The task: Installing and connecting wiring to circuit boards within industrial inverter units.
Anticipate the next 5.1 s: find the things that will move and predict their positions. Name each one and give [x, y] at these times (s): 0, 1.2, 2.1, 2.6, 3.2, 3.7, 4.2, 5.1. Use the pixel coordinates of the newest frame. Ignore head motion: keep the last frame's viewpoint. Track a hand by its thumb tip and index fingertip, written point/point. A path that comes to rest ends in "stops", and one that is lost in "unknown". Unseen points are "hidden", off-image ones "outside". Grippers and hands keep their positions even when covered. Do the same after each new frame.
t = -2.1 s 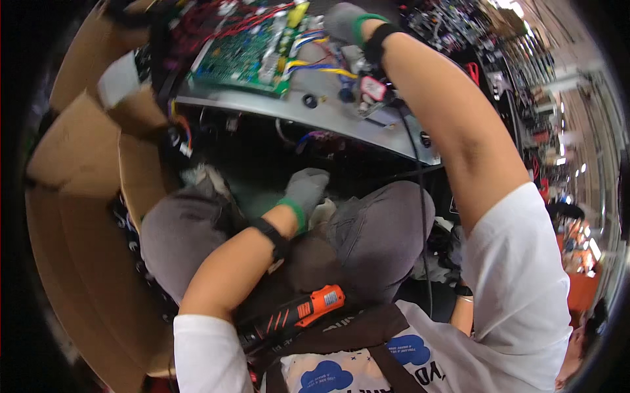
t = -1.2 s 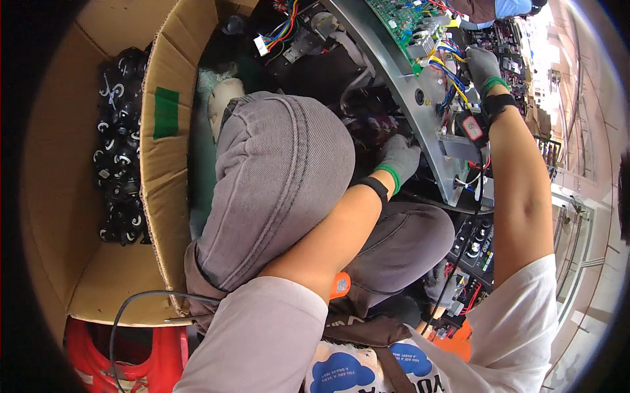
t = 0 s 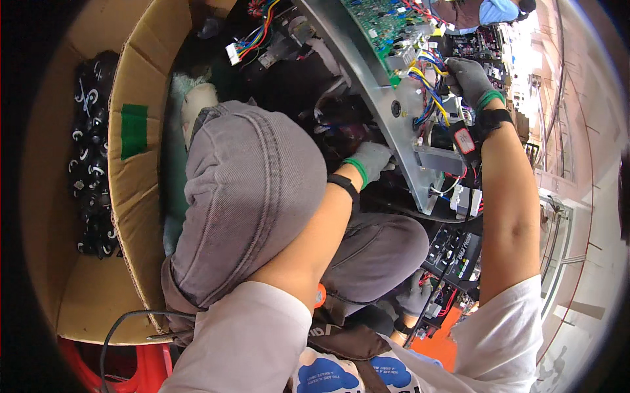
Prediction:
left hand: [377, 166]/[385, 160] [377, 152]/[367, 148] [399, 131]/[388, 118] [402, 127]/[390, 115] [393, 121]/[390, 113] [393, 118]/[377, 107] [389, 122]/[381, 110] [375, 152]/[395, 117]
right hand: [447, 63]/[444, 70] [442, 57]/[437, 50] [431, 53]/[428, 48] [538, 168]/[531, 151] [377, 140]/[397, 130] [375, 141]/[386, 127] [380, 140]/[373, 137] [387, 142]/[400, 124]

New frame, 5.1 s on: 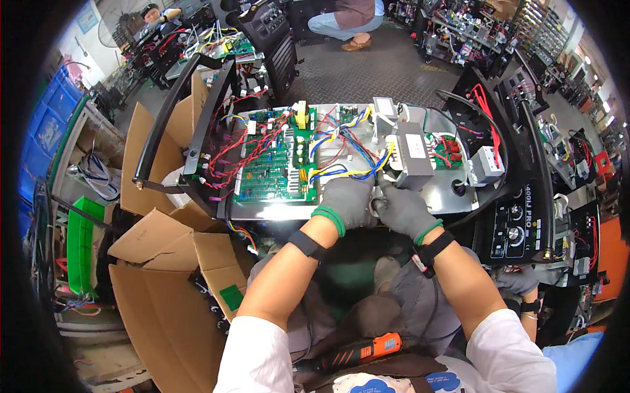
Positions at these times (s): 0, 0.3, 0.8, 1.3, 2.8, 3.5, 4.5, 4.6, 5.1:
blue twisted wire with white connector: [358, 147] [358, 147] [358, 147] hidden [337, 136] [347, 135] [341, 133] stops
left hand: [373, 220]/[368, 180] [374, 223]/[368, 182] [375, 214]/[369, 189] [353, 198]/[350, 188] [337, 147]/[347, 141] [337, 151]/[347, 147] [336, 151]/[349, 156] [335, 150]/[348, 155] [352, 158]/[358, 149]
right hand: [380, 203]/[382, 175] [381, 203]/[383, 172] [383, 201]/[387, 189] [358, 159]/[354, 143] [328, 139]/[335, 138] [337, 127]/[344, 134] [327, 124]/[333, 124] [327, 120]/[334, 124] [338, 141]/[340, 144]

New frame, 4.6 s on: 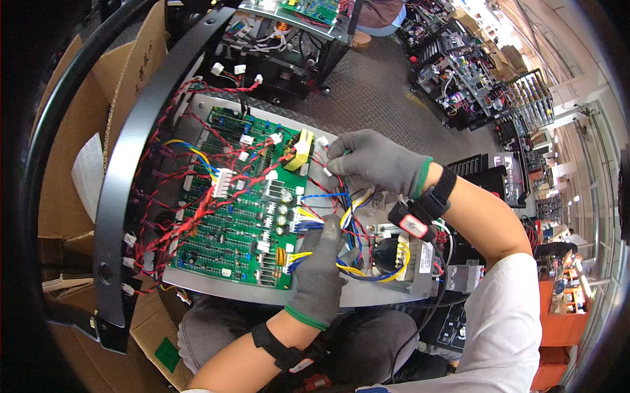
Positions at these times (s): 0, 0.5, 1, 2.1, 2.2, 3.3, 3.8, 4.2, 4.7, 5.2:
left hand: [331, 219]/[337, 221] [359, 251]/[357, 224] [363, 255]/[362, 240] [320, 233]/[319, 204] [315, 234]/[307, 204] [334, 290]/[310, 303] [372, 313]/[349, 310] [331, 339]/[310, 294] [321, 307]/[308, 286] [306, 296]/[304, 287]
right hand: [332, 170]/[333, 170] [334, 202]/[330, 198] [411, 193]/[390, 156] [289, 251]/[297, 240] [282, 251]/[289, 240] [298, 286]/[300, 267] [330, 287]/[340, 275] [343, 282]/[342, 262] [383, 270]/[383, 250] [381, 229]/[384, 213]

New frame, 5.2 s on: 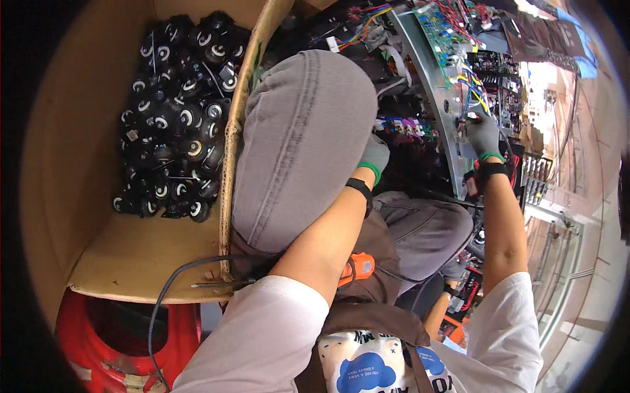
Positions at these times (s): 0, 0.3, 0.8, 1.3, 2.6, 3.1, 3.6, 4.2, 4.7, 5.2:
red and black twisted wire with white connector: hidden hidden hidden [477, 103] [461, 85] stops
black sleeved cable: hidden hidden hidden hidden hidden hidden hidden hidden [455, 80] [464, 71]
left hand: [378, 144]/[374, 139] [387, 146]/[384, 144] [389, 150]/[386, 146] [422, 133]/[410, 137] [406, 132]/[409, 114] [382, 102]/[396, 105] [388, 114]/[390, 117] [394, 123]/[393, 127] [403, 141]/[395, 134] [482, 64]/[484, 64]
right hand: [464, 122]/[466, 116] [463, 120]/[463, 121] [474, 117]/[476, 114] [473, 116]/[471, 121] [464, 115]/[462, 111] [468, 115]/[469, 106] [451, 115]/[451, 114] [458, 90]/[456, 84] [458, 85]/[452, 83] [452, 84]/[446, 83]

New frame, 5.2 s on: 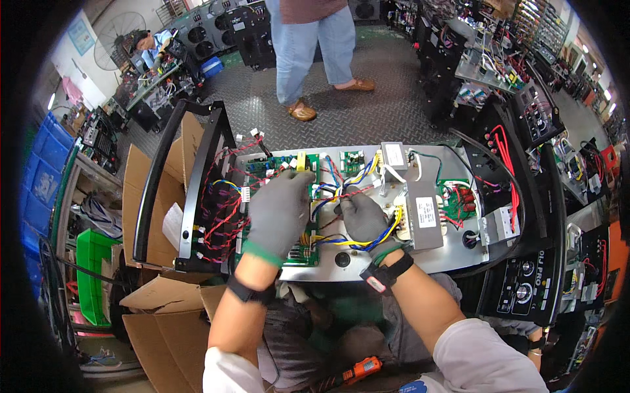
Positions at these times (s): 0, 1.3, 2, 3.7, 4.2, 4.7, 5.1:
black sleeved cable: [325, 195] [324, 192] hidden [342, 211] [341, 212] [349, 215] [354, 214]
left hand: [307, 192]/[312, 180] [305, 187]/[309, 185] [310, 187]/[312, 183] [306, 199]/[308, 191] [309, 200]/[313, 194] [306, 195]/[307, 191] [303, 194]/[303, 192]
right hand: [346, 200]/[345, 202] [321, 203]/[320, 202] [309, 203]/[312, 202] unknown

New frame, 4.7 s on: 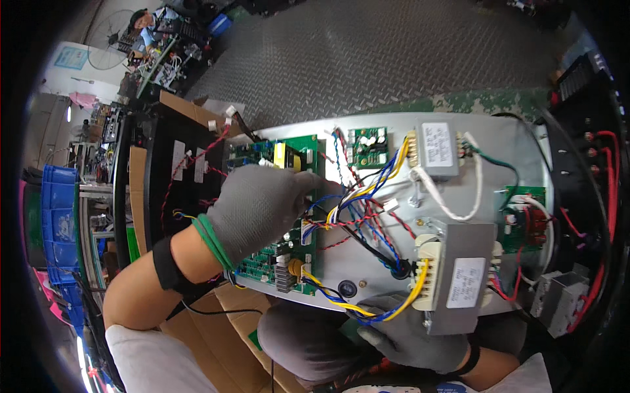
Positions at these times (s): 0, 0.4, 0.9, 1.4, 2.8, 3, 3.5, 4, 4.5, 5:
red and blue wires with wide white connector: [390, 205] [390, 205] [389, 196] [388, 186] [397, 136] [404, 134] [407, 139] [415, 141] [400, 154] [363, 157]
left hand: [299, 205]/[303, 196] [298, 199]/[299, 194] [323, 272]/[323, 244] [364, 298]/[382, 289] [364, 269]/[379, 242] [366, 269]/[383, 248] [369, 275]/[389, 257] [370, 282]/[385, 263] [391, 323]/[390, 305] [304, 181]/[295, 160]

